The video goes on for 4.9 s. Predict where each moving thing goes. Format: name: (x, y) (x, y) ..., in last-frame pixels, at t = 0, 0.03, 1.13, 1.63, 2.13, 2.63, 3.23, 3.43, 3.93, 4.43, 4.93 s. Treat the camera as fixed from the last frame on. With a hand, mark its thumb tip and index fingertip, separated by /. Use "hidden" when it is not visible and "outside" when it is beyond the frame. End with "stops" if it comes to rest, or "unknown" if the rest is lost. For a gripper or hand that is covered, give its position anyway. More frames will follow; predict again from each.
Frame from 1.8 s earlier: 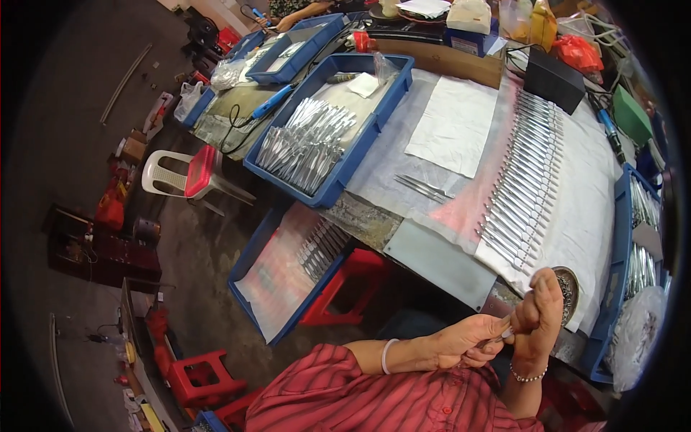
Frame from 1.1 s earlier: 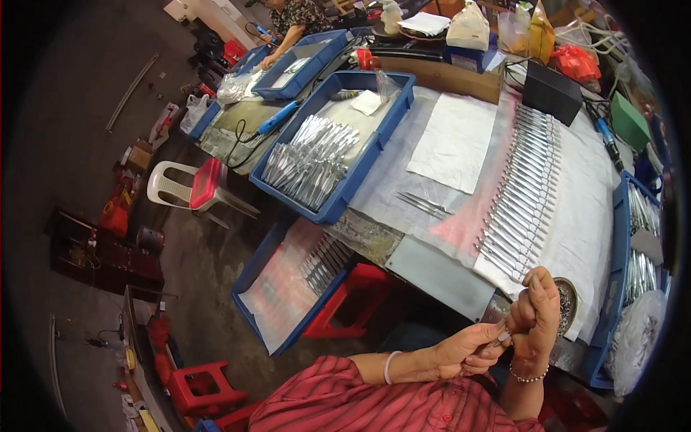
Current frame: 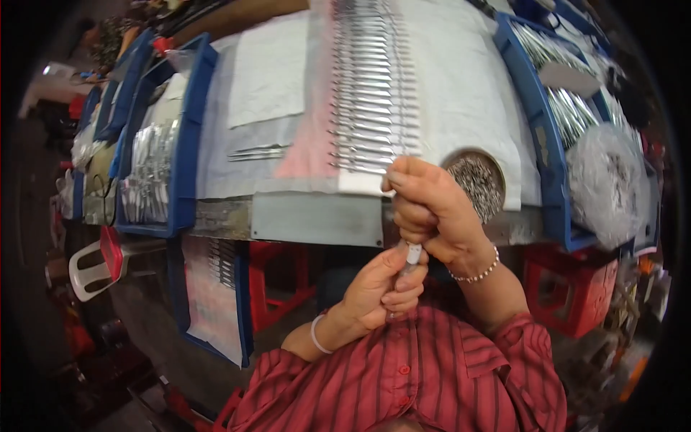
metal drawing compass with white head: (408, 268) (406, 268) (414, 260) (413, 258) (408, 261) (411, 268) (411, 268) (417, 262) (412, 249) (419, 259) (419, 257)
left hand: (402, 247)/(424, 261) (400, 246)/(423, 260) (411, 234)/(424, 250) (409, 232)/(423, 249) (407, 231)/(419, 250) (408, 241)/(427, 257) (402, 247)/(424, 260) (407, 240)/(429, 254) (404, 225)/(425, 241) (410, 234)/(433, 250) (408, 235)/(427, 253)

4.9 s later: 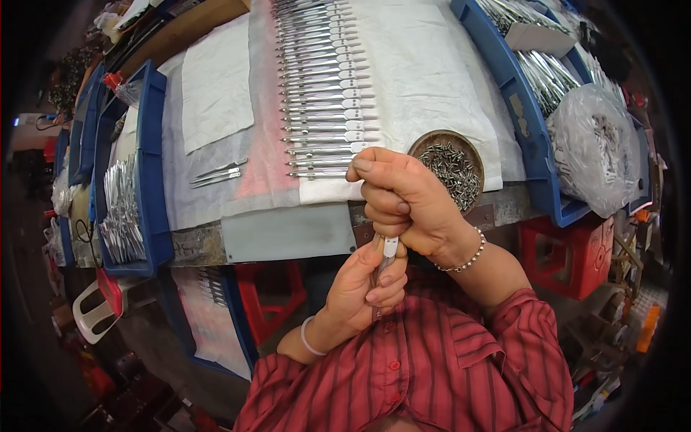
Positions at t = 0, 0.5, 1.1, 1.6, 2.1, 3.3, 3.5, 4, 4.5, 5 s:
metal drawing compass with white head: (385, 265) (386, 249) (386, 254) (395, 260) (383, 256) (396, 265) (402, 280) (378, 272) (395, 262) (392, 268)
left hand: (371, 240)/(397, 255) (376, 229)/(397, 244) (379, 230)/(401, 244) (388, 234)/(410, 248) (371, 238)/(398, 243) (387, 263)/(407, 252) (394, 278)/(415, 257) (370, 254)/(393, 261) (390, 247)/(409, 257) (383, 250)/(408, 263)
right hand: (363, 164)/(356, 179) (459, 173)/(448, 151) (467, 169)/(469, 163) (475, 175)/(468, 169) (438, 234)/(438, 227) (398, 268)/(395, 251) (404, 280)/(401, 269) (460, 196)/(461, 170) (462, 180)/(464, 175) (464, 171)/(468, 167)

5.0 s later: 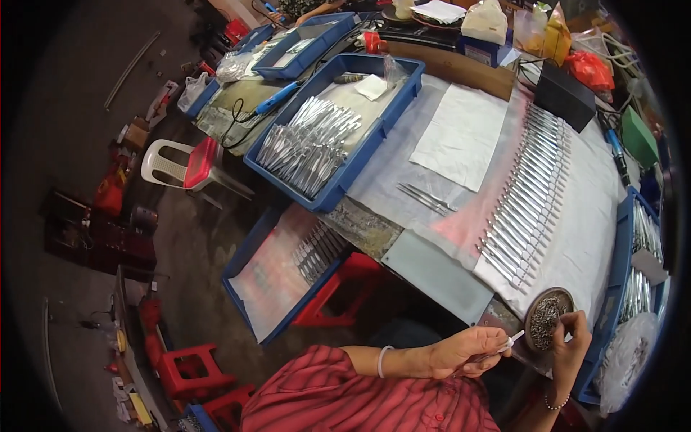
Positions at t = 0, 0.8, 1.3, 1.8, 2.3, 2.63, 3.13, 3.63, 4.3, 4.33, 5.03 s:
metal drawing compass with white head: (497, 350) (491, 342) (492, 344) (495, 357) (490, 339) (479, 346) (477, 347) (520, 287) (547, 139) stops
left hand: (504, 335)/(505, 354) (491, 324)/(502, 335) (497, 331)/(498, 336) (499, 336)/(505, 360) (499, 306)/(515, 327) (498, 296)/(519, 329) (500, 297)/(518, 332) (480, 274)/(505, 297) (438, 340)/(455, 342) (437, 339)/(455, 341) (435, 338)/(455, 335)
right hand: (561, 325)/(565, 325) (508, 344)/(520, 332) (505, 346)/(519, 325) (553, 299)/(543, 306) (522, 331)/(524, 315) (510, 345)/(507, 329) (507, 345)/(504, 329) (551, 305)/(552, 294) (563, 155)/(562, 152) (562, 154)/(561, 151) (567, 153)/(568, 147)

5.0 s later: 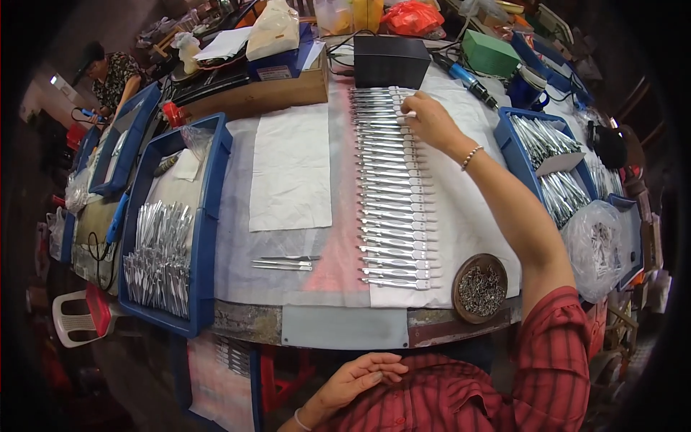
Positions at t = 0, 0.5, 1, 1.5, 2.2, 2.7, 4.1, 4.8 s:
metal compass leg: (283, 262) (283, 262) (298, 250) (349, 357) (426, 361) (447, 366) (465, 316) (471, 281)
left hand: (379, 375)/(396, 359) (298, 316)/(300, 298) (303, 262)/(301, 246) (355, 357)/(335, 360) (416, 378)/(413, 367) (448, 370)/(448, 372) (464, 316)/(471, 318) (472, 277)/(479, 280)
right hand: (410, 117)/(409, 111) (489, 321)/(473, 307) (451, 391)/(444, 382) (422, 381)/(412, 367) (431, 362)/(423, 360) (457, 348)/(454, 349) (464, 289)/(458, 292) (474, 257)/(468, 255)

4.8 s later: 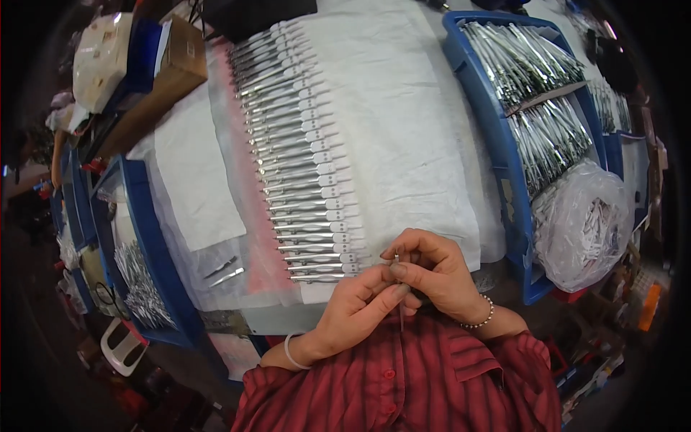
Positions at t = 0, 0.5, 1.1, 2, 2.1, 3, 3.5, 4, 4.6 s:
metal compass leg: (399, 292) (402, 306) (409, 317) (416, 311) (417, 311) (414, 314) (416, 317) (403, 325) (395, 322)
left hand: (399, 290)/(413, 285) (401, 300)/(411, 298) (409, 309)/(417, 304) (417, 305)/(424, 306) (417, 305)/(424, 306) (415, 308)/(422, 306) (420, 314)/(421, 312) (409, 307)/(405, 298) (402, 319)/(401, 311)
right hand: (398, 271)/(392, 266) (401, 279)/(396, 276) (411, 289)/(403, 285) (418, 289)/(415, 280) (419, 288)/(415, 279) (415, 294)/(412, 286) (421, 296)/(420, 285) (468, 356)/(443, 285) outside

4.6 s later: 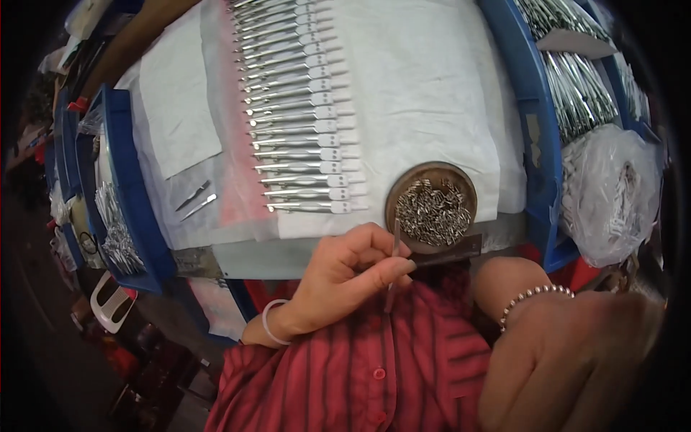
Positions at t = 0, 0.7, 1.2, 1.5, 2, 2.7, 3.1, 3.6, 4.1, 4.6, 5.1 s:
metal compass leg: (393, 267) (390, 267) (400, 265) (395, 245) (395, 240) (397, 258) (397, 261) (400, 261) (398, 260) (396, 262) (396, 254)
left hand: (402, 263)/(402, 254) (394, 264)/(396, 254) (407, 265)/(404, 257) (404, 246)/(399, 239) (404, 244)/(393, 233) (400, 249)/(413, 249) (398, 259)/(411, 253) (399, 258)/(411, 219) (396, 253)/(410, 208) (391, 257)/(409, 211) (391, 245)/(409, 208)

